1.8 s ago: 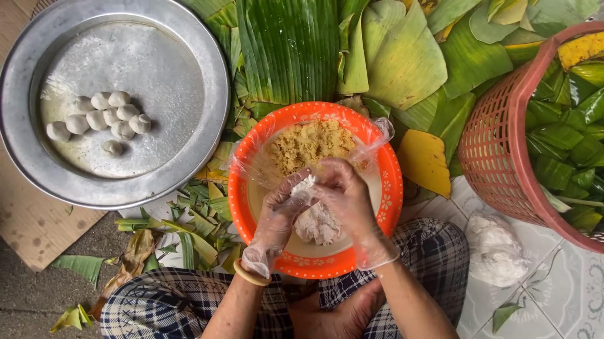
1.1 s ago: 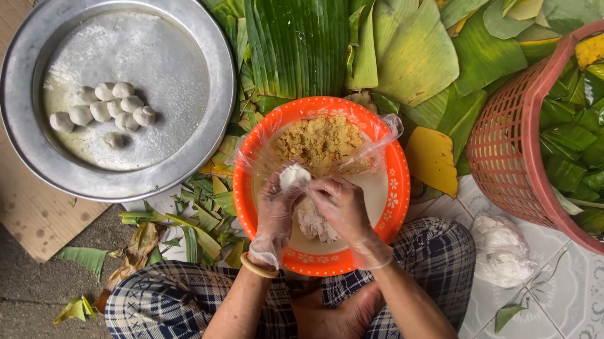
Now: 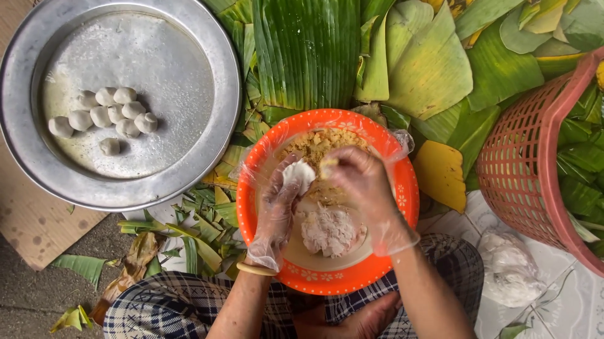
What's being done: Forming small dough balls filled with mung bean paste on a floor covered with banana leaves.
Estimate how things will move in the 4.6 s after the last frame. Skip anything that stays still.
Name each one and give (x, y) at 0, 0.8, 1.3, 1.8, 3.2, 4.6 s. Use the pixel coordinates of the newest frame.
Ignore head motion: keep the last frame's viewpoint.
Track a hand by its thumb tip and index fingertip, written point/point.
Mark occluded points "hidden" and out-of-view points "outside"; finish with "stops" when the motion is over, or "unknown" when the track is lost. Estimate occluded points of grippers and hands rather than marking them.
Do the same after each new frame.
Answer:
white dough ball: (298, 176) (296, 182) (290, 176) (308, 189) (304, 189) (313, 212)
left hand: (295, 178)/(292, 157) (305, 182)/(300, 166) (285, 180)/(281, 155) (295, 184)/(308, 158) (300, 183)/(308, 172) (311, 188)/(271, 142)
right hand: (326, 171)/(327, 154) (312, 189)/(308, 180) (342, 216)/(340, 215) (309, 189)/(313, 173) (308, 197)/(307, 191) (332, 201)/(312, 168)

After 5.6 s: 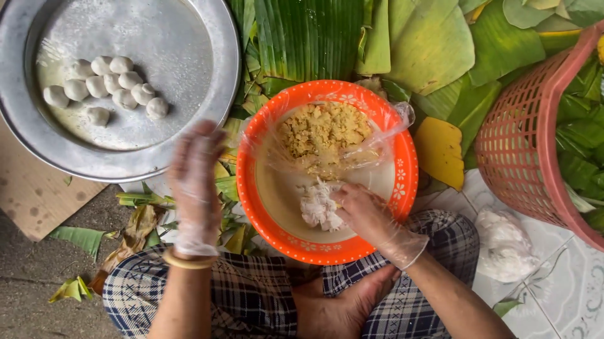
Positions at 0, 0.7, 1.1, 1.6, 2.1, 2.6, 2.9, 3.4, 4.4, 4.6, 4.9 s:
white dough ball: hidden hidden hidden hidden hidden (293, 187) (273, 177) (259, 169) (313, 190) (310, 187) (308, 181)
left hand: (209, 134)/(210, 120) (308, 202)/(317, 186) (307, 200)/(317, 184) (295, 199)/(309, 186) (305, 213)/(310, 196) (306, 201)/(301, 180) (281, 178)/(274, 160) (257, 167)/(255, 153) (326, 192)/(326, 173) (327, 186)/(326, 175) (318, 188)/(313, 160)
right hand: (331, 210)/(329, 197) (362, 137)/(359, 123) (362, 152)/(356, 140) (367, 140)/(361, 127) (322, 193)/(316, 180) (330, 203)/(323, 181) (307, 194)/(300, 173) (260, 180)/(264, 181) (319, 197)/(316, 179) (320, 197)/(316, 180) (336, 208)/(326, 195)

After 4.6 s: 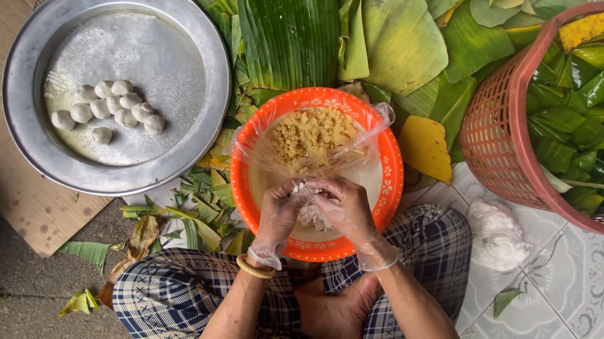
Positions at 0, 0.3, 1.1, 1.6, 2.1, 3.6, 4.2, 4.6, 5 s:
white dough ball: (302, 189) (299, 184) (307, 183) (295, 183) (269, 171) (289, 176) (267, 176) (275, 179) (278, 178)
left hand: (317, 187)/(316, 177) (308, 189)/(303, 164) (304, 185)/(302, 180) (302, 181)/(296, 170) (252, 165)/(260, 152) (292, 178)/(289, 161) (270, 169)/(269, 161) (278, 173)/(278, 167) (279, 172)/(281, 166)
right hand: (313, 198)/(308, 182) (329, 208)/(318, 196) (310, 187)/(310, 175) (307, 197)/(310, 176) (280, 199)/(289, 199) (307, 191)/(308, 165) (321, 187)/(321, 189) (295, 122)/(299, 126) (293, 133)/(291, 123)

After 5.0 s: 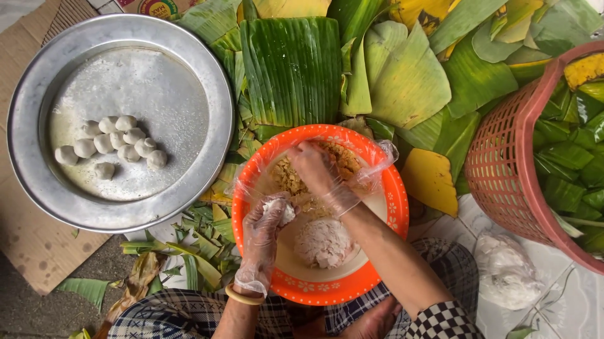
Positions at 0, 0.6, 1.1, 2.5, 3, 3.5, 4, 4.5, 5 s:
white dough ball: (278, 211) (276, 189) (287, 186) (312, 193) (305, 189) (303, 188) (304, 194) (304, 200) (297, 207)
left hand: (280, 205)/(281, 198) (277, 184)/(275, 172) (292, 190)/(284, 170) (304, 190)/(308, 156) (295, 189)/(307, 179) (282, 186)/(301, 169) (289, 188)/(301, 181) (307, 198)/(310, 183) (294, 193)/(301, 185)
right hand: (292, 162)/(291, 153) (303, 161)/(302, 148) (316, 182)/(316, 170) (317, 199)/(318, 181) (307, 196)/(308, 186) (303, 201)/(309, 178) (312, 204)/(314, 185) (309, 206)/(310, 194) (325, 229)/(323, 212)

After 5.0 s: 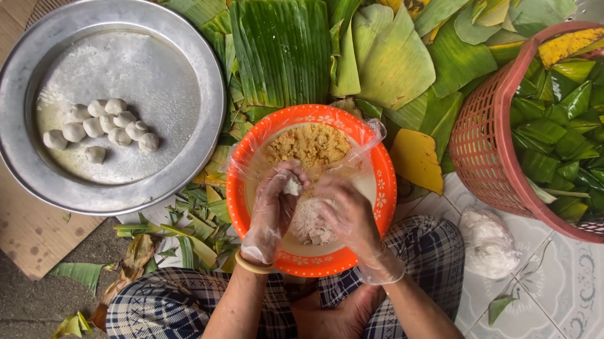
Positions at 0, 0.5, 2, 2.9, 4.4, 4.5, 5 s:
white dough ball: (291, 185) (322, 194) (199, 142) (136, 92) stops
white dough piece: hidden hidden hidden (282, 185) (272, 180) (270, 182) (289, 183)
left hand: (287, 171)/(294, 163) (260, 165)/(272, 143) (184, 136)/(180, 124) (286, 185)/(287, 174) (282, 182)/(277, 168) (277, 181)/(272, 166) (293, 184)/(287, 163)
right hand: (318, 206)/(316, 189) (335, 161)/(317, 183) (320, 186)/(309, 169) (318, 208)/(314, 185) (322, 208)/(315, 204) (311, 179)/(307, 175) (316, 206)/(309, 183)

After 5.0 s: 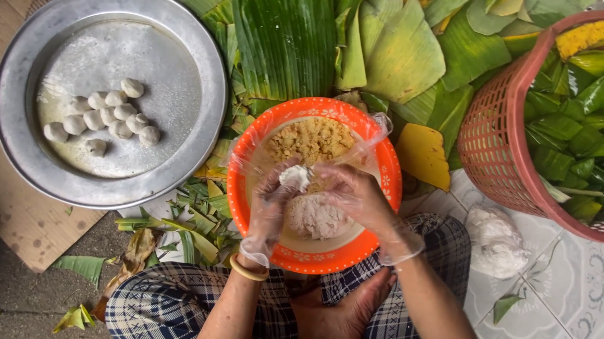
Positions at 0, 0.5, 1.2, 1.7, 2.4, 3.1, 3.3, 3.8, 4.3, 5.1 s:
white dough piece: (294, 178) (294, 179) (279, 169) (302, 189) (260, 165) (286, 166) (289, 166) (291, 161) (300, 160) (293, 164)
left hand: (298, 179)/(292, 157) (310, 183)/(301, 165) (274, 163)/(277, 154) (308, 185)/(307, 174) (254, 156)/(255, 146) (289, 163)/(286, 149) (292, 165)/(284, 146) (283, 158)/(288, 147) (298, 161)/(300, 146) (280, 161)/(292, 144)
right hand: (321, 202)/(314, 179) (311, 188)/(311, 179) (324, 187)/(325, 176) (312, 187)/(313, 179) (283, 120)/(290, 110) (326, 141)/(324, 122) (327, 138)/(327, 140) (302, 172)/(296, 158) (298, 172)/(301, 143) (297, 174)/(298, 148)

